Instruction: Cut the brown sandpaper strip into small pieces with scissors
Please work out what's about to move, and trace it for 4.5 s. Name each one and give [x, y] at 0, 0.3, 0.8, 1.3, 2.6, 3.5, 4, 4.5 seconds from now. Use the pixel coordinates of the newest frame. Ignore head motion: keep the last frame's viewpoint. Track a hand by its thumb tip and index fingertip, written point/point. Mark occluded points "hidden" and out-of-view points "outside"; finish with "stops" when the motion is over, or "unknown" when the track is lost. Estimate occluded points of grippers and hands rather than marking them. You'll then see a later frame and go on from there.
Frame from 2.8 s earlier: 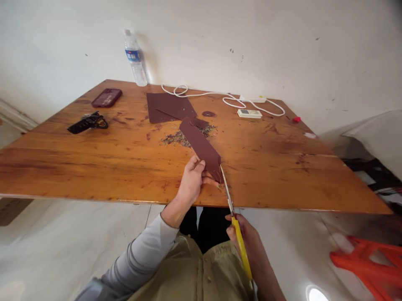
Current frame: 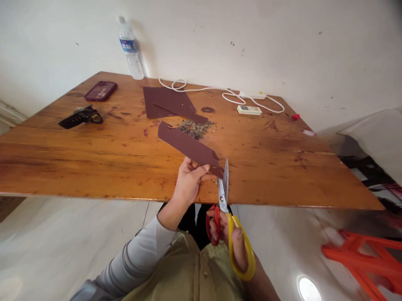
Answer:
brown sandpaper strip: [190, 148] [190, 148] [191, 148] [190, 147] [195, 142] [202, 143] [209, 145] [214, 145]
scissors with red and yellow handles: hidden [224, 211] [225, 212] [227, 213] [232, 218] [242, 224] [246, 227] [249, 229]
left hand: [215, 165]/[203, 160] [214, 166]/[203, 160] [214, 166]/[202, 162] [216, 166]/[204, 164] [215, 165]/[208, 162] [220, 169]/[215, 164] [221, 172]/[217, 168] [224, 173]/[219, 171]

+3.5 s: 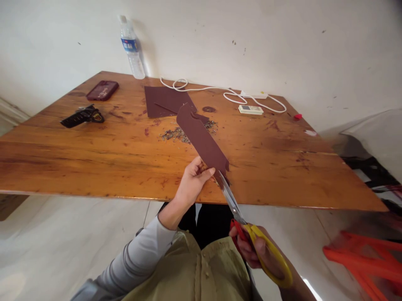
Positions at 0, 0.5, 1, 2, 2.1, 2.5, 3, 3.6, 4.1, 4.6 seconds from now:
brown sandpaper strip: [203, 142] [210, 144] [215, 145] [230, 148] [230, 148] [225, 148] [207, 144] [209, 147] stops
scissors with red and yellow handles: [242, 224] [247, 228] [250, 230] [253, 234] [254, 234] [253, 233] [267, 233] [254, 208] [252, 205] [252, 204]
left hand: [221, 168]/[217, 164] [223, 172]/[218, 168] [225, 173]/[220, 171] [223, 177]/[226, 175] [224, 177]/[226, 176] [225, 174]/[224, 175] [215, 162]/[211, 161] [219, 164]/[213, 164] stops
right hand: [257, 237]/[230, 237] [261, 240]/[237, 241] [259, 240]/[240, 246] [256, 240]/[248, 250] [257, 241]/[249, 250] [250, 242]/[245, 247] [262, 254]/[260, 238] [251, 214]/[263, 202] [251, 209]/[260, 198] [250, 208]/[256, 203]

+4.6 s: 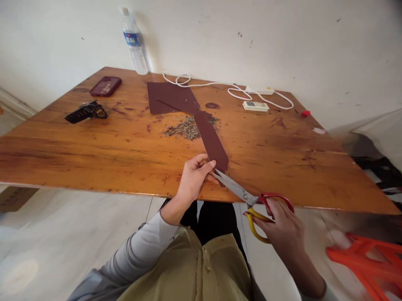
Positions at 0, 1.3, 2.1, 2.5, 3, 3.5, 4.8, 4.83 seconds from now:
brown sandpaper strip: [212, 144] [208, 139] [210, 142] [209, 142] [207, 142] [210, 143] [202, 138] [201, 138]
scissors with red and yellow handles: [254, 202] [256, 202] [256, 199] [255, 200] [258, 198] [258, 191] [258, 215] [256, 214]
left hand: [222, 161]/[217, 163] [221, 160]/[214, 159] [222, 160]/[214, 160] [220, 160]/[212, 160] [219, 160]/[212, 161] [220, 161]/[214, 164] [214, 155]/[204, 160] [214, 156]/[204, 159]
right hand: [252, 206]/[259, 202] [250, 214]/[263, 201] [255, 208]/[264, 200] [252, 208]/[259, 202] [253, 203]/[261, 204] [255, 197]/[263, 191] [272, 228]/[240, 222] [270, 226]/[237, 223]

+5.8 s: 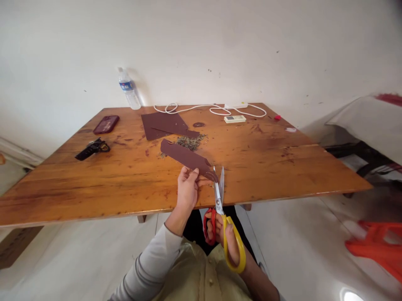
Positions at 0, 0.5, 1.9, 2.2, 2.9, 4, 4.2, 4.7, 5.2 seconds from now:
brown sandpaper strip: [189, 159] [188, 157] [188, 160] [186, 161] [195, 164] stops
left hand: [203, 169]/[195, 169] [205, 169]/[196, 169] [208, 172]/[195, 170] [209, 171]/[197, 167] [212, 178]/[207, 176] stops
right hand: [229, 221]/[205, 217] [226, 220]/[206, 221] [230, 219]/[199, 218] [228, 222]/[201, 221] [232, 220]/[202, 217] [232, 217]/[208, 217] stops

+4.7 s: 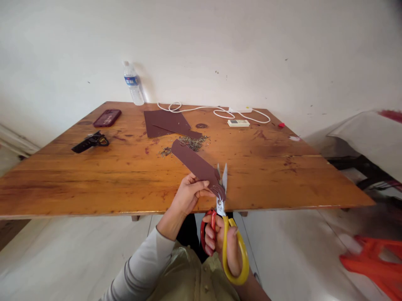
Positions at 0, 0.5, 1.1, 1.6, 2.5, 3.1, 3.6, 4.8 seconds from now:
right hand: [236, 223]/[204, 221] [234, 224]/[205, 222] [231, 225]/[205, 224] [232, 226]/[205, 222] [232, 226]/[203, 223] [232, 225]/[206, 224] [229, 223]/[207, 225] [226, 225]/[208, 228]

